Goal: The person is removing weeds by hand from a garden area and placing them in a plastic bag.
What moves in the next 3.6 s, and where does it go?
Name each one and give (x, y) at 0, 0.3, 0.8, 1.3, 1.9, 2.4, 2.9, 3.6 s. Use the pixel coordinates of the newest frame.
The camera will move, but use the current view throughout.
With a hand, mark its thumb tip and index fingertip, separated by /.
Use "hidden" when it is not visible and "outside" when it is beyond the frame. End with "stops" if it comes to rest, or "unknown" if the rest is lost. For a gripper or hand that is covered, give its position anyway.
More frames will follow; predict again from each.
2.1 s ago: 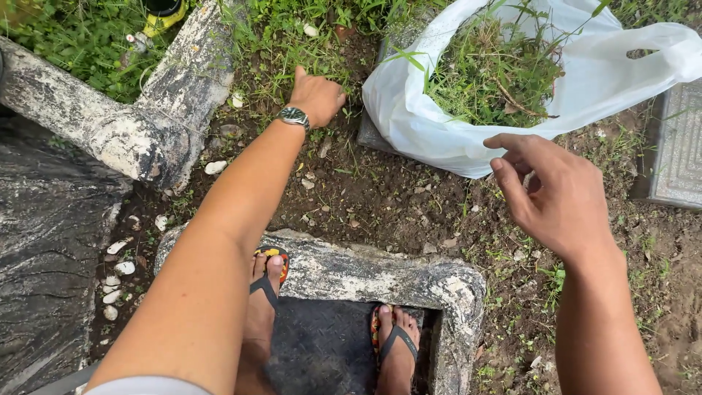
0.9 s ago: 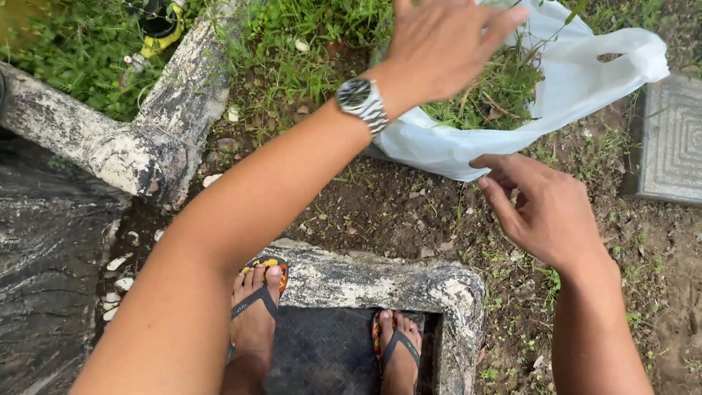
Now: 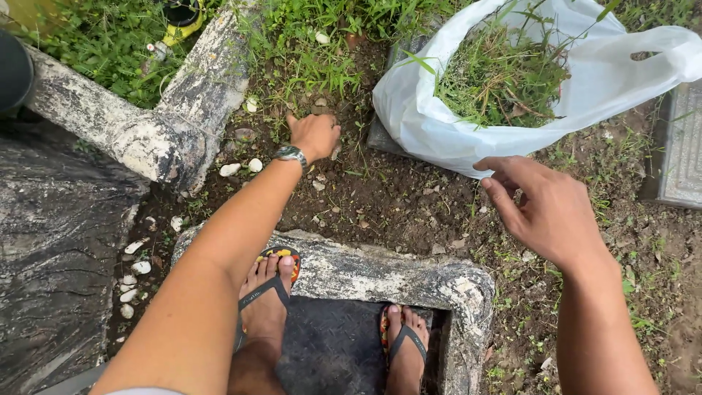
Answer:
left hand: (337, 128)/(330, 140) (322, 126)/(321, 140) (414, 2)/(399, 20) (394, 57)/(377, 31) (330, 133)/(321, 144) outside/(379, 20) (467, 11)/(449, 20) (306, 129)/(296, 107)
right hand: (485, 182)/(484, 164) (491, 185)/(492, 168) (498, 185)/(496, 169) (490, 191)/(490, 175) (473, 191)/(469, 173) (477, 191)/(474, 175) (466, 192)/(464, 171) (445, 199)/(443, 179)

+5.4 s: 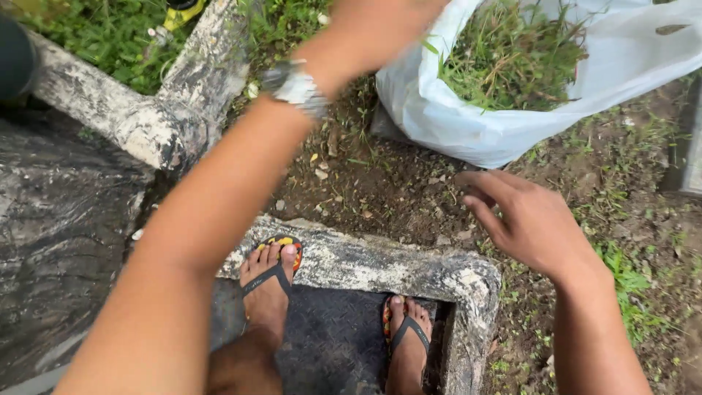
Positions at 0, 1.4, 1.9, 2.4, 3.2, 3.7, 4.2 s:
small tuft of green weeds: hidden (243, 19) (541, 90) hidden hidden hidden hidden
left hand: (448, 1)/(430, 3) (223, 10)/(226, 47) (587, 25)/outside (351, 2)/outside (328, 88)/(337, 69) (337, 83)/(344, 70) (328, 108)/(312, 105)
right hand: (469, 202)/(461, 179) (445, 210)/(437, 186) (444, 212)/(445, 193) (450, 213)/(443, 192) (445, 211)/(435, 193) (443, 212)/(434, 195) (453, 211)/(447, 197)

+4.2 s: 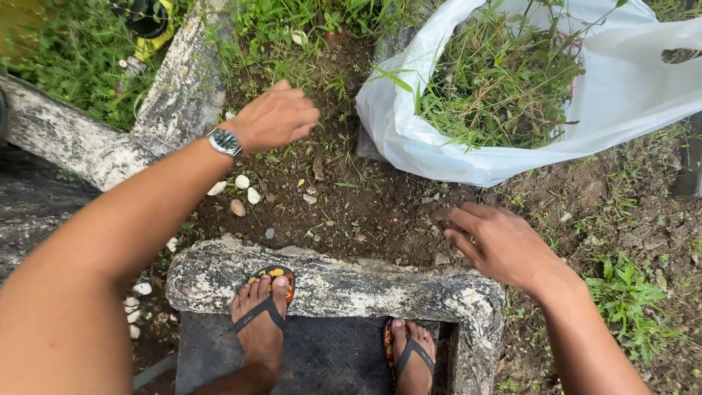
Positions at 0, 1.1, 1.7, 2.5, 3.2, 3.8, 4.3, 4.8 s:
white plastic bag of weeds: (521, 92) (521, 92) (521, 92) (521, 92) (561, 92) (573, 94) (566, 96) (565, 95)
left hand: (315, 130)/(299, 128) (358, 111)/(338, 82) (339, 109)/(335, 86) (353, 102)/(356, 93) (351, 109)/(343, 115) (299, 71)/(294, 77) (305, 89)/(291, 97) (306, 144)/(294, 134)
right hand: (448, 233)/(442, 216) (440, 240)/(435, 219) (442, 240)/(435, 221) (373, 183)/(349, 132) (431, 119)/(421, 98) (430, 120)/(422, 100) (427, 126)/(421, 108) (427, 128)/(421, 107)

